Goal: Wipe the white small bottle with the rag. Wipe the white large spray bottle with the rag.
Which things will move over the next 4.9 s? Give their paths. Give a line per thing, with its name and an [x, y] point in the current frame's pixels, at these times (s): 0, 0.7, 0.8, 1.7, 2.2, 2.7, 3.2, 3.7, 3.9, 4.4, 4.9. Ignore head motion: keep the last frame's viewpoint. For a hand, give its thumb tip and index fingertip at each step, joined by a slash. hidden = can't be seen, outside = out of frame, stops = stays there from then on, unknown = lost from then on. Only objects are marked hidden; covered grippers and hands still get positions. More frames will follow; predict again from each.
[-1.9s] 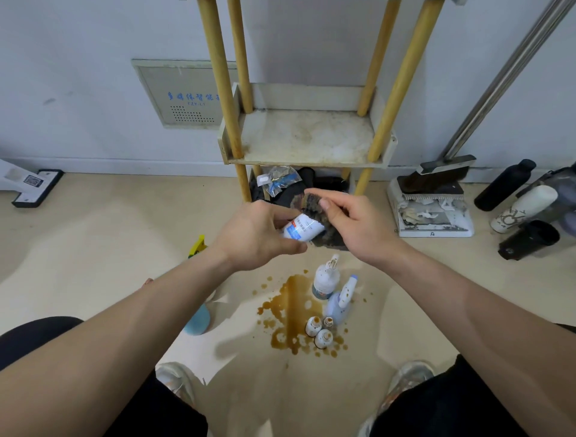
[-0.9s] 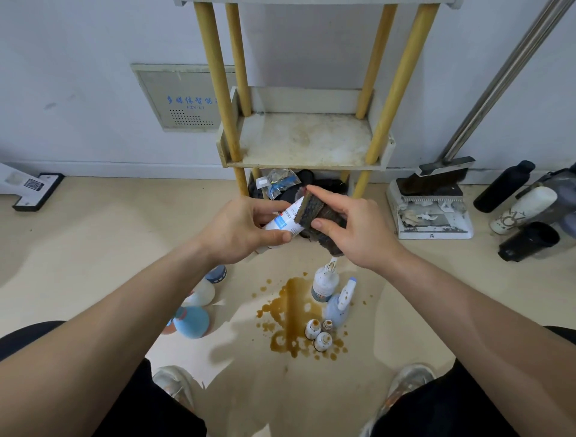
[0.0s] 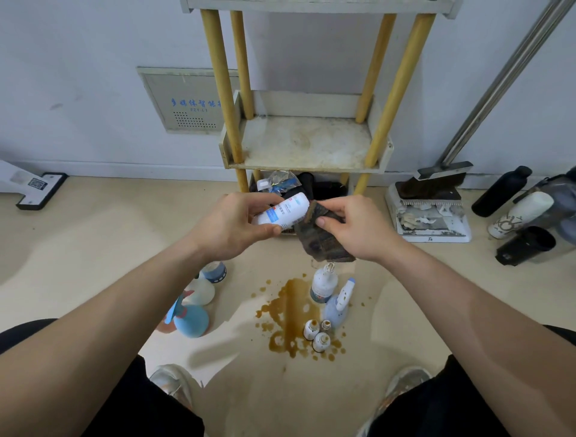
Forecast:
small white bottle: [284, 212] [285, 250] [278, 254] hidden hidden hidden [221, 287] stops
dark gray-brown rag: [320, 236] [314, 264] [308, 271] [267, 274] [279, 281] [281, 277] [349, 256] [385, 283] [380, 284] [374, 267] [324, 196]
large white spray bottle with teal label: [324, 283] [324, 283] [324, 283] [324, 283] [324, 283] [324, 283] [324, 283] [326, 280] [327, 278] [328, 276] [315, 227]
left hand: [279, 227]/[288, 206] [287, 247]/[281, 210] [282, 243]/[268, 219] [203, 283]/[203, 278] [214, 277]/[221, 270] [220, 277]/[223, 268] [292, 268]/[290, 252] [328, 295]/[324, 266] [333, 284]/[328, 266] [336, 265]/[336, 257] [311, 200]/[315, 203]
right hand: [319, 219]/[305, 211] [300, 242]/[288, 248] [293, 246]/[285, 255] [255, 257]/[262, 262] [271, 264]/[272, 270] [274, 259]/[275, 266] [341, 231]/[343, 240] [379, 261]/[379, 266] [374, 263]/[374, 268] [370, 243]/[366, 248] [329, 191]/[310, 181]

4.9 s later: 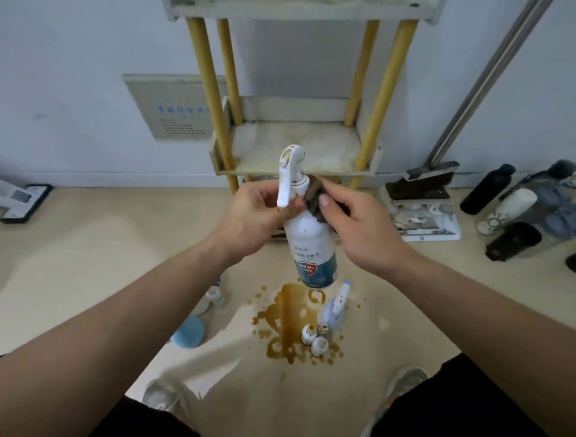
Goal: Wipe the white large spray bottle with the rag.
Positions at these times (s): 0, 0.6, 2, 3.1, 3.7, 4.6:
dark gray-brown rag: [316, 200] [277, 197] [283, 186] [301, 180] [279, 171] [283, 163]
large white spray bottle with teal label: [308, 232] [267, 221] [271, 209] [282, 216] [261, 192] [271, 205]
left hand: [303, 205]/[307, 208] [264, 173]/[268, 175] [283, 213]/[261, 192] [279, 206]/[274, 190] [280, 211]/[272, 169] [293, 215]/[277, 165]
right hand: [320, 195]/[300, 186] [279, 200]/[275, 167] [277, 212]/[285, 157] [293, 196]/[294, 159] [286, 201]/[279, 158] [299, 192]/[283, 155]

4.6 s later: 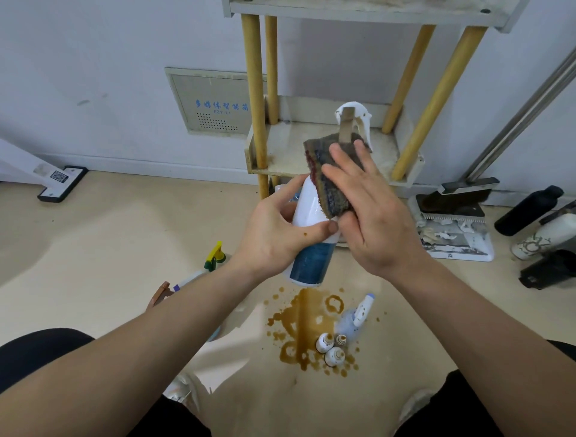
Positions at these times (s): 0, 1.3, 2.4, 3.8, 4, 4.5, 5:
dark gray-brown rag: [331, 171] [337, 206] [340, 195] [350, 188] [350, 189] [356, 189] [346, 166]
large white spray bottle with teal label: [319, 214] [312, 195] [314, 194] [321, 189] [322, 187] [328, 184] [326, 177]
left hand: [337, 225]/[326, 173] [306, 204]/[315, 186] [307, 202]/[310, 195] [305, 209]/[316, 198] [307, 205]/[303, 195] [333, 227]/[309, 184] [334, 225]/[314, 172]
right hand: [346, 202]/[332, 162] [324, 213]/[329, 183] [310, 219]/[345, 167] [325, 208]/[339, 167] [315, 207]/[346, 167] [333, 199]/[344, 168] [324, 205]/[345, 157]

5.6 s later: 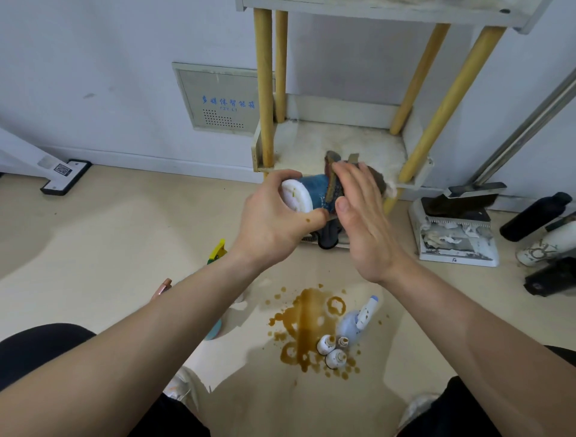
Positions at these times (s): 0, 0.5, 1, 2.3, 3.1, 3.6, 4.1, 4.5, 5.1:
dark gray-brown rag: [347, 180] [347, 216] [334, 193] [339, 213] [339, 201] [349, 210] [341, 196] [349, 192] [352, 189]
large white spray bottle with teal label: [320, 192] [321, 225] [307, 232] [303, 250] [316, 246] [318, 244] [317, 243] [324, 241] [324, 237]
left hand: [330, 208]/[301, 172] [341, 221]/[308, 182] [322, 219]/[315, 178] [336, 231]/[315, 205] [329, 208]/[304, 197] [308, 212]/[307, 198] [329, 221]/[299, 198] [310, 217]/[303, 200] [317, 209]/[309, 205]
right hand: [341, 195]/[337, 163] [342, 189]/[330, 170] [322, 210]/[315, 170] [343, 212]/[315, 193] [337, 208]/[322, 179] [323, 216]/[338, 186] [313, 222]/[347, 177] [331, 210]/[349, 172] [343, 199]/[354, 170]

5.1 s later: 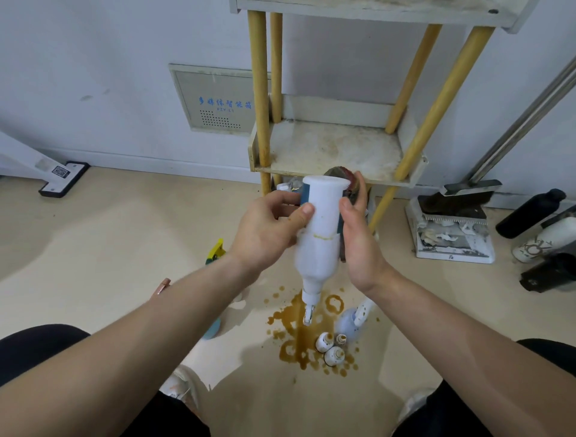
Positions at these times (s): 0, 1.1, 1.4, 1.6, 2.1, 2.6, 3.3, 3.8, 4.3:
dark gray-brown rag: [346, 187] [347, 185] [342, 184] [339, 183] [342, 172] [333, 185] [320, 189] [351, 183] [365, 180]
large white spray bottle with teal label: [319, 234] [323, 244] [318, 240] [317, 238] [326, 234] [310, 232] [302, 219] [321, 245] [330, 234]
left hand: [312, 207]/[304, 203] [314, 227]/[318, 210] [325, 226]/[302, 205] [326, 226]/[305, 202] [320, 228]/[323, 207] [318, 211]/[303, 199] [295, 191]/[299, 190] [327, 234]/[331, 201] [328, 287]/[317, 249]
right hand: [336, 197]/[348, 168] [350, 189]/[324, 185] [312, 220]/[344, 174] [303, 220]/[346, 171] [309, 221]/[348, 163] [281, 255]/[339, 171] [304, 243]/[318, 179] [310, 217]/[346, 176] [328, 202]/[358, 176]

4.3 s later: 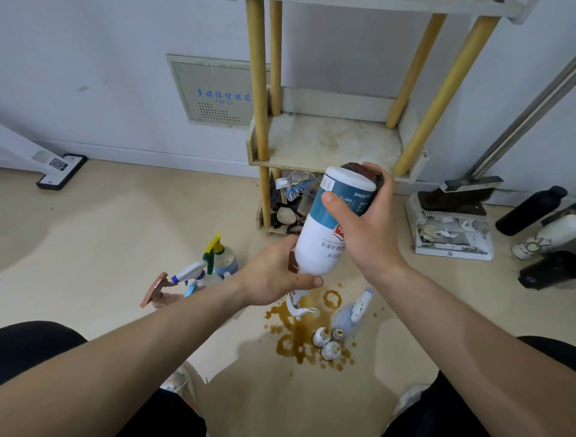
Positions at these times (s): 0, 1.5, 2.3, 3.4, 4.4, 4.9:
dark gray-brown rag: [364, 174] [346, 172] [309, 197] [301, 224] [328, 219] [307, 237]
large white spray bottle with teal label: [328, 229] [303, 203] [307, 197] [313, 233] [315, 229] [320, 251]
left hand: [325, 282]/[315, 244] [292, 230]/[275, 225] [292, 217]/[277, 234] [295, 245]/[281, 225] [284, 240]/[288, 226] [296, 253]/[294, 236]
right hand: [326, 196]/[356, 170] [347, 206]/[331, 171] [326, 230]/[304, 201] [311, 233]/[297, 209] [328, 247]/[332, 201] [295, 270]/[299, 217]

